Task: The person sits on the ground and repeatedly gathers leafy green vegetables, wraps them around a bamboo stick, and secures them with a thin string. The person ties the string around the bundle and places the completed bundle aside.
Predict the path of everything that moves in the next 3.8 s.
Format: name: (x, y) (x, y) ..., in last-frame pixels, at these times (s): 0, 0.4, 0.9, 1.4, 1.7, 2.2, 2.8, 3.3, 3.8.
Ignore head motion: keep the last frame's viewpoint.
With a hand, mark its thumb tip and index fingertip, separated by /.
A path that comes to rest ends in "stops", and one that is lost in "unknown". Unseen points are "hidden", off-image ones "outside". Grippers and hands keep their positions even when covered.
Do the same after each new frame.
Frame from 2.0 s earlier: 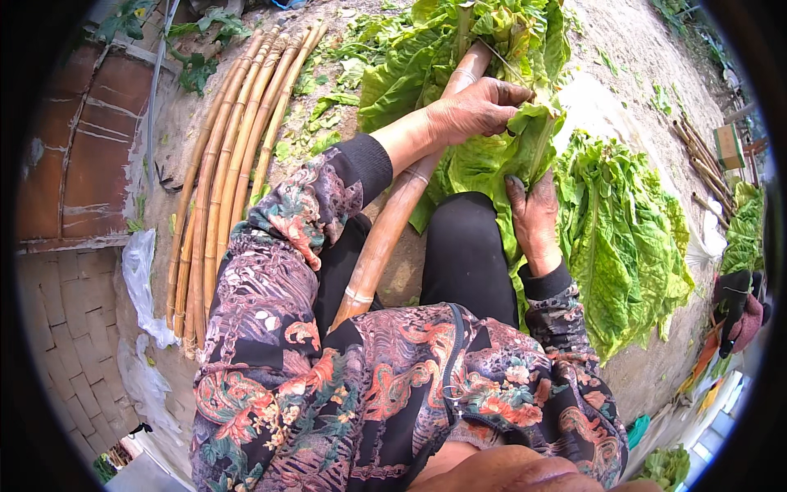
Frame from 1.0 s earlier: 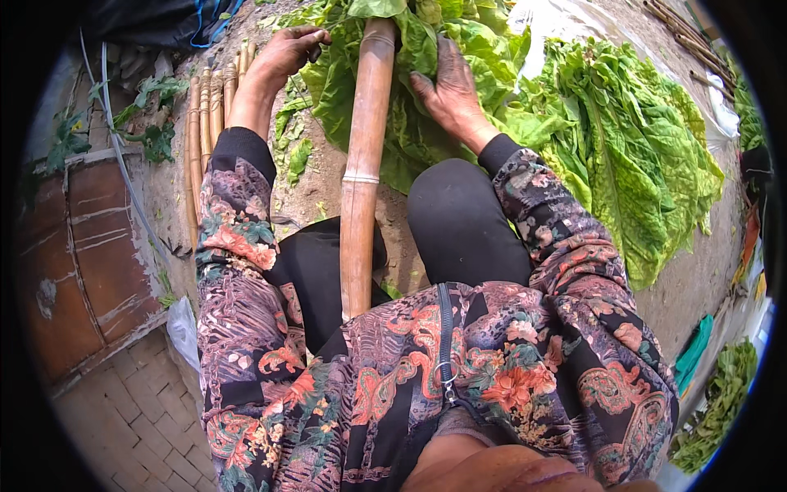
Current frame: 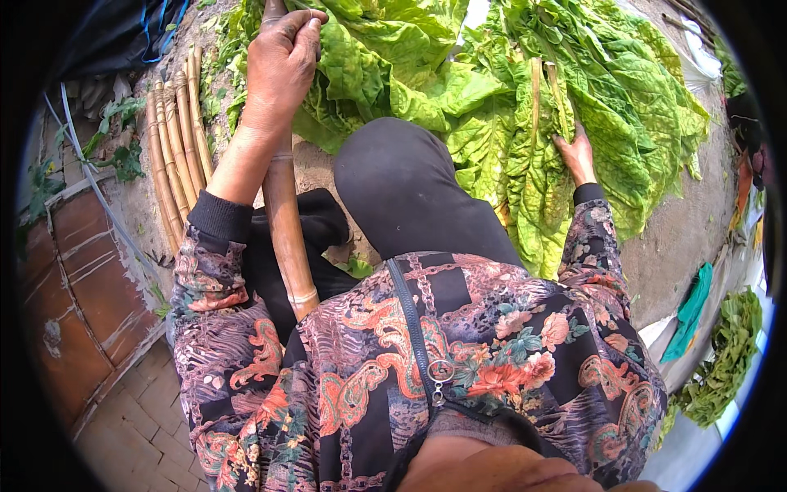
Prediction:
bunch of green leaves: (541, 160) (493, 126) (495, 133) (408, 82) (443, 73) (415, 73) (447, 52) (416, 86) (349, 89)
left hand: (318, 23)/(325, 16) (322, 25)/(326, 20) (342, 26)/(328, 15) (377, 54)/(365, 25) (362, 47)/(363, 23) (371, 23)/outside (297, 14)/(301, 6) (222, 109)/(241, 103) (286, 78)/(288, 81)
right hand: (556, 136)/(569, 119) (492, 124)/(505, 116) (493, 116)/(505, 104) (416, 105)/(394, 65) (466, 71)/(452, 35) (436, 84)/(419, 48) (448, 21)/(439, 17) (408, 86)/(415, 78) (331, 52)/(323, 49)

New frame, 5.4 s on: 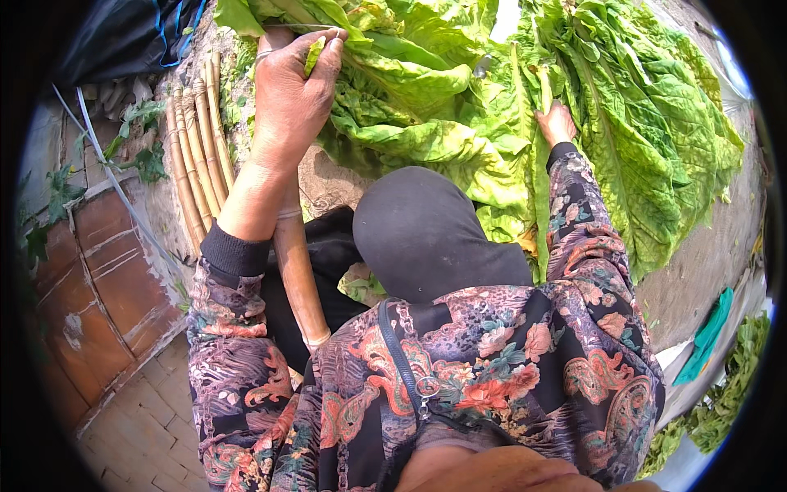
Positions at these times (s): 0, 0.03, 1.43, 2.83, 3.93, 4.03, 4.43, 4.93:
thin string: (307, 26) (307, 24) hidden (288, 100) hidden hidden hidden (289, 96)
bunch of green leaves: (529, 154) (529, 152) (407, 65) (394, 105) hidden hidden hidden hidden
bunch of green leaves: hidden hidden hidden (572, 139) (436, 119) (448, 116) (416, 106) (438, 102)
left hand: (339, 45)/(338, 34) (340, 45)/(340, 33) (254, 20)/(250, 15) (310, 146)/(318, 139) (327, 116)/(335, 92) (329, 115)/(335, 91) (341, 134)/(349, 103) (292, 139)/(295, 123)
right hand: (540, 111)/(553, 108) (539, 110)/(552, 108) (362, 24)/(340, 0) (596, 96)/(592, 98) (409, 16)/outside (385, 53)/(383, 26) (406, 131)/(394, 85) (413, 115)/(409, 104)

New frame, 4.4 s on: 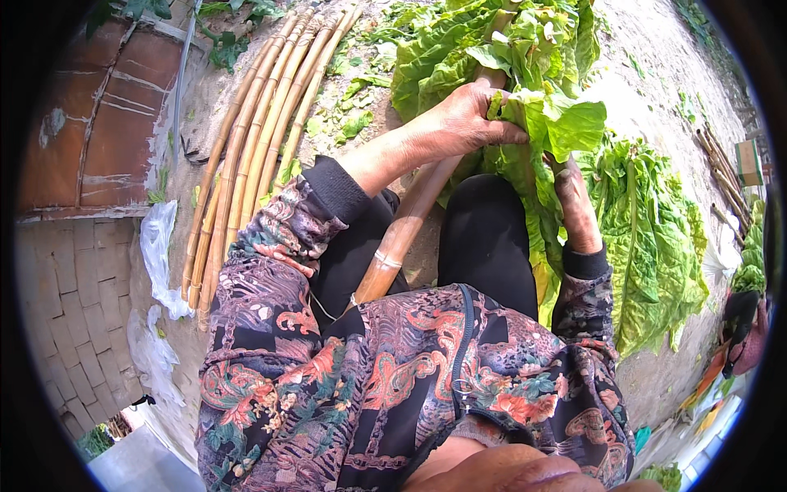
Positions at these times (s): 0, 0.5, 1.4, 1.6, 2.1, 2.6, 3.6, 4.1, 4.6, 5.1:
thin string: hidden (492, 88) (397, 111) (529, 78) (472, 125) (467, 86) (467, 85) (391, 127) (454, 107) (447, 149)
bunch of green leaves: (539, 160) (520, 169) (479, 166) (455, 87) (471, 60) (473, 200) stops
left hand: (524, 140)/(533, 127) (469, 116)/(472, 107) (485, 123)/(496, 123) (518, 121)/(532, 107) (556, 136)/(573, 121) outside/(540, 8) (439, 96)/(441, 88) (353, 169)/(362, 150) (259, 217)/(265, 207) (392, 168)/(384, 141)
right hand: (544, 170)/(536, 137) (512, 167)/(511, 157) (494, 97)/(488, 86) (501, 63)/(485, 54) (498, 84)/(505, 71) (515, 90)/(524, 73) (517, 84)/(500, 72) (459, 132)/(448, 122) (480, 95)/(471, 88) (465, 164)/(450, 147)

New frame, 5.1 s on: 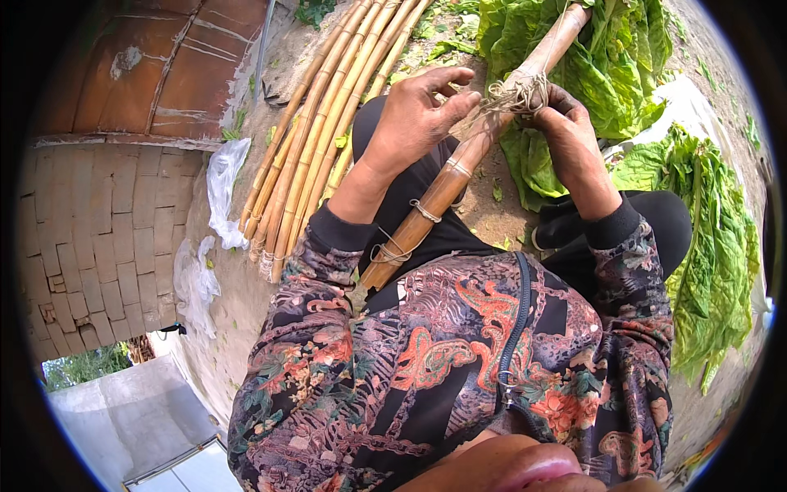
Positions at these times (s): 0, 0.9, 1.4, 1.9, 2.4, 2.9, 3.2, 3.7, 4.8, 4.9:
thin string: (519, 95) (529, 117) (541, 133) (515, 72) (520, 104) (518, 104) (527, 109) (529, 96) (522, 74) (523, 74)
left hand: (470, 101)/(464, 81) (491, 68)/(485, 43) (523, 121)/(528, 115) (476, 67)/(488, 63) (501, 117)/(514, 118) (493, 77)/(485, 67) (518, 92)/(518, 83) (517, 78)/(515, 74) (504, 64)/(512, 38) (503, 63)/(509, 39)
right hand: (535, 109)/(521, 94) (535, 134)/(529, 118) (561, 130)/(548, 139) (599, 93)/(597, 81) (549, 78)/(539, 76) (543, 88)/(544, 71) (556, 79)/(559, 66) (561, 75)/(557, 72) (543, 47)/(542, 41) (557, 40)/(555, 34)

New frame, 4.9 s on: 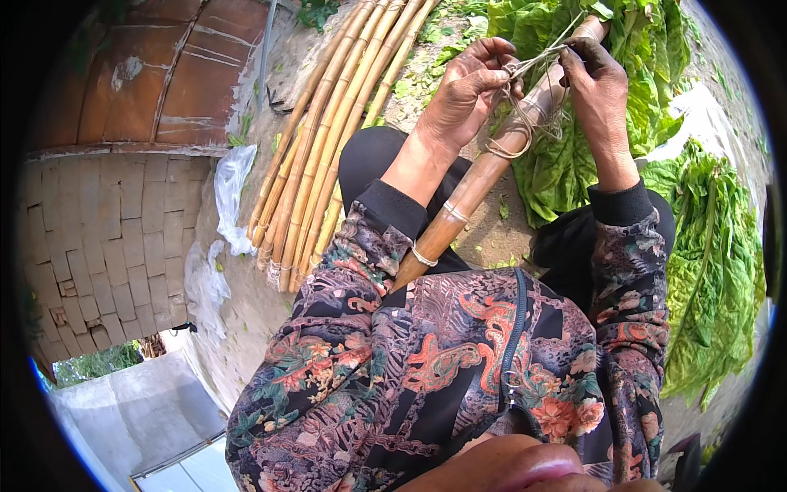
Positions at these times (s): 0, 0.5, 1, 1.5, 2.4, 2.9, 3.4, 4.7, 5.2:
thin string: (526, 86) (527, 73) (516, 73) (515, 79) (547, 66) (535, 63) (540, 72) (528, 78) (365, 135)
left hand: (503, 77)/(511, 49) (512, 75)/(512, 63) (484, 63)/(481, 49) (494, 46)/(487, 35) (521, 47)/(515, 23) (527, 45)/(525, 42) (540, 52)/(536, 43) (462, 42)/(455, 24) (296, 111)/(298, 103)
right hand: (564, 48)/(562, 42) (529, 75)/(523, 69) (557, 67)/(544, 61) (558, 53)/(563, 45) (590, 26)/(585, 23) (638, 38)/(624, 8) (558, 52)/(553, 31) (636, 25)/(592, 22) (606, 23)/(580, 18)

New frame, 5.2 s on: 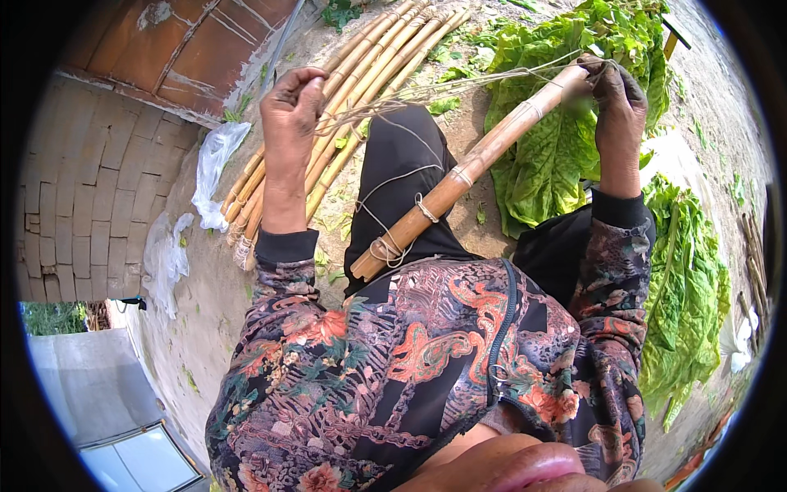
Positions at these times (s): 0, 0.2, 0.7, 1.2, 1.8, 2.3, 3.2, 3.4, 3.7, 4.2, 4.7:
thick bamboo pole: (476, 162) (476, 162) (476, 162) (476, 162) (476, 162) (517, 114) (484, 145) (457, 175) stops
thin string: (424, 93) (349, 120) (432, 147) (442, 142) hidden hidden hidden hidden hidden hidden hidden
large green leaf: hidden hidden hidden hidden (587, 257) (587, 257) (550, 295) (544, 296) (544, 300) (551, 231) (564, 248)
left hand: (318, 84)/(322, 77) (190, 148)/(190, 142) (198, 365)/(196, 366) (459, 45)/(459, 40) (499, 78)/(494, 57) (499, 70)/(499, 99) (526, 84)/(511, 76) (515, 79)/(507, 73) (547, 123)/(546, 111) (557, 195)/(565, 173) (559, 205)/(559, 192)
right hand: (608, 68)/(588, 61) (595, 74)/(577, 64) (505, 131)/(500, 98) (564, 179)/(575, 149) (635, 385)/(652, 409) (618, 371)/(621, 385) (579, 277)/(591, 281) (573, 281)/(579, 279) (562, 293)/(573, 284) (554, 250)/(563, 232) (594, 278)/(604, 281)

